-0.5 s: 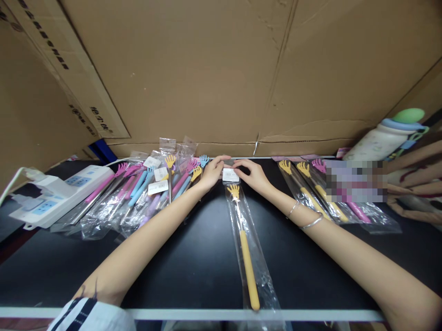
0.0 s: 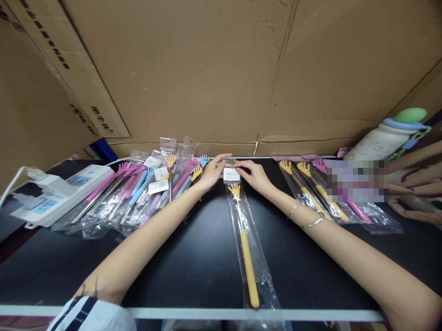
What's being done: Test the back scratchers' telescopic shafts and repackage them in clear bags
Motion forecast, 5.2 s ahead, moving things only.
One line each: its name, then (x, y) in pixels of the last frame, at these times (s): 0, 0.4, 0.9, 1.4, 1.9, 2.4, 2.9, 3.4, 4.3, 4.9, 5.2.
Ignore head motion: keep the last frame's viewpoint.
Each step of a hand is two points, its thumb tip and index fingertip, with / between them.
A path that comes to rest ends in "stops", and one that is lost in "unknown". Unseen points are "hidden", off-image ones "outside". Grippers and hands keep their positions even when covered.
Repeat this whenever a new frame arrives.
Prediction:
yellow back scratcher in clear bag: (244, 235) (244, 236) (244, 236) (243, 231) (243, 231) (242, 230) (243, 229) (242, 232) (229, 241) (223, 247) (226, 242)
left hand: (227, 162)/(231, 156) (227, 162)/(233, 156) (228, 159)/(229, 155) (231, 169)/(234, 162) (231, 172)/(232, 162) (229, 173)/(231, 162) (228, 169)/(233, 161) (266, 199)/(275, 203) (237, 315)/(244, 279) (212, 312)/(211, 276) (192, 276)/(202, 261)
right hand: (237, 169)/(230, 167) (237, 170)/(228, 169) (238, 171)/(237, 162) (240, 169)/(238, 169) (238, 172)/(238, 167) (237, 173)/(239, 164) (240, 171)/(239, 164) (239, 174)/(237, 170) (240, 179)/(234, 175) (258, 186)/(252, 186) (257, 179)/(258, 180)

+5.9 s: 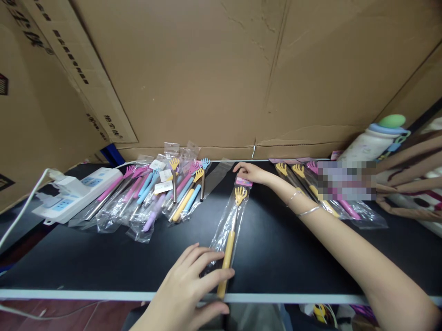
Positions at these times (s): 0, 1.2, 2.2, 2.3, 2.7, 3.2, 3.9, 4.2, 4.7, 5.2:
yellow back scratcher in clear bag: (231, 234) (241, 224) (244, 229) stops
left hand: (229, 310)/(233, 272) (262, 272)/(263, 254) (251, 234)/(254, 224) (250, 234)/(253, 225) (250, 234)/(253, 225) (250, 235)/(252, 225) (248, 233)/(251, 225) (248, 232)/(251, 225) stops
right hand: (238, 177)/(235, 173) (242, 181)/(239, 181) (234, 172)/(232, 171) (234, 172)/(233, 171) (233, 173)/(233, 172) (236, 175)/(237, 175) (241, 175)/(241, 176) (245, 176)/(243, 176) stops

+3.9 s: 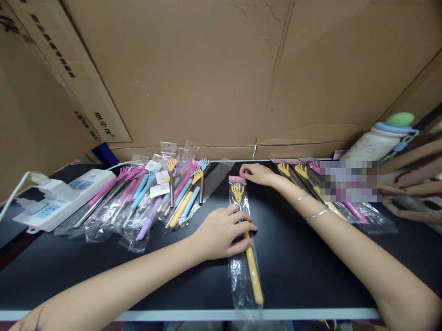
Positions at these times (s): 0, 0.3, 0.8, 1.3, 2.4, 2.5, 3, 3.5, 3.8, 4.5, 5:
left hand: (252, 241)/(255, 231) (252, 239)/(254, 231) (252, 239)/(255, 231) (251, 236)/(255, 230) (233, 214)/(234, 205) stops
right hand: (241, 176)/(241, 177) (246, 177)/(243, 177) (249, 177)/(243, 177) (249, 177)/(244, 176) (249, 178)/(244, 176) (249, 178)/(244, 176) (249, 178)/(244, 176) (249, 177)/(244, 176) (249, 178)/(244, 176) (249, 179)/(246, 177) (255, 220)/(249, 213)

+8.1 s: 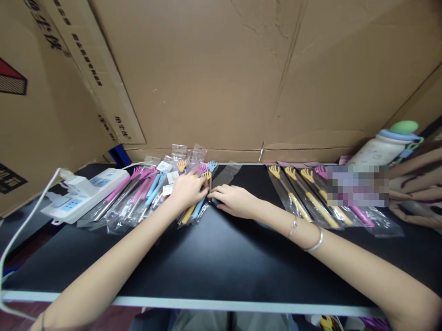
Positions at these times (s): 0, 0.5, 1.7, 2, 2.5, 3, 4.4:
blue back scratcher claw with telescopic shaft: (211, 180) (220, 184) (238, 178) (249, 169) (263, 170) (274, 182) (279, 177)
blue handle grip: (198, 210) (198, 210) (204, 210) (205, 208) (236, 199) (243, 202) (249, 207)
empty clear plastic bag: (223, 181) (235, 188) (247, 196) (248, 201) stops
left hand: (208, 187)/(203, 186) (214, 198)/(207, 195) (215, 194)/(207, 192) (214, 193)/(206, 192) (232, 200)/(227, 196) (236, 205)/(240, 201) (250, 208)/(249, 215)
right hand: (218, 205)/(210, 198) (237, 208)/(230, 205) (248, 190)/(243, 185) (259, 182)/(256, 177) (264, 176)/(259, 171) (255, 187)/(259, 189) (253, 193)/(255, 197)

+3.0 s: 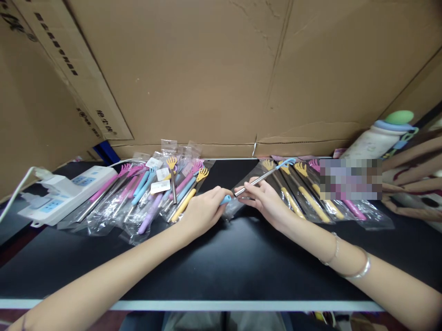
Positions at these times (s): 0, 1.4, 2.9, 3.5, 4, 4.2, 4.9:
blue back scratcher claw with telescopic shaft: (264, 177) (268, 171) (200, 163) (210, 181) (208, 180) (207, 181) (205, 187)
blue handle grip: (225, 200) (227, 205) (238, 200) (253, 192) (253, 180) (252, 181) (246, 186)
left hand: (225, 201)/(230, 197) (238, 204)/(238, 211) (229, 195)/(237, 185) (213, 184)/(212, 182) (209, 181)/(203, 181) (210, 184)/(205, 182) (215, 188)/(208, 189)
right hand: (244, 182)/(250, 184) (240, 189)/(244, 193) (232, 197)/(226, 196) (244, 194)/(242, 191) (255, 181)/(261, 183) (254, 183)/(258, 184) (248, 187)/(251, 186)

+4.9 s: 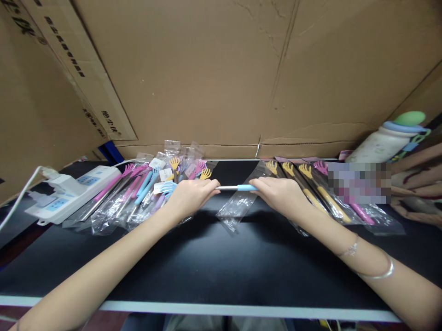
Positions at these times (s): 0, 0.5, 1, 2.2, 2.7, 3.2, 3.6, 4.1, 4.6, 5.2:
blue back scratcher claw with telescopic shaft: (209, 188) (207, 198) (209, 196) (223, 192) (225, 195) (230, 196) (234, 196) (235, 173) (238, 188) (244, 176)
blue handle grip: (251, 188) (242, 199) (243, 197) (251, 191) (248, 195) (293, 209) (300, 194) hidden hidden hidden
left hand: (218, 190)/(211, 190) (227, 200)/(221, 198) (228, 199)/(229, 191) (222, 191)/(211, 195) (224, 196)/(215, 198) (231, 204)/(221, 206) (230, 198)/(226, 192) (208, 176)/(199, 173) (197, 188)/(189, 186) (166, 172)/(158, 172)
right hand: (252, 189)/(255, 188) (252, 197)/(247, 198) (248, 196)/(249, 198) (258, 186)/(260, 192) (261, 188)/(256, 194) (253, 199)/(249, 207) (247, 196)/(253, 198) (269, 173)/(277, 171) (291, 188)/(295, 187) (331, 178)/(339, 174)

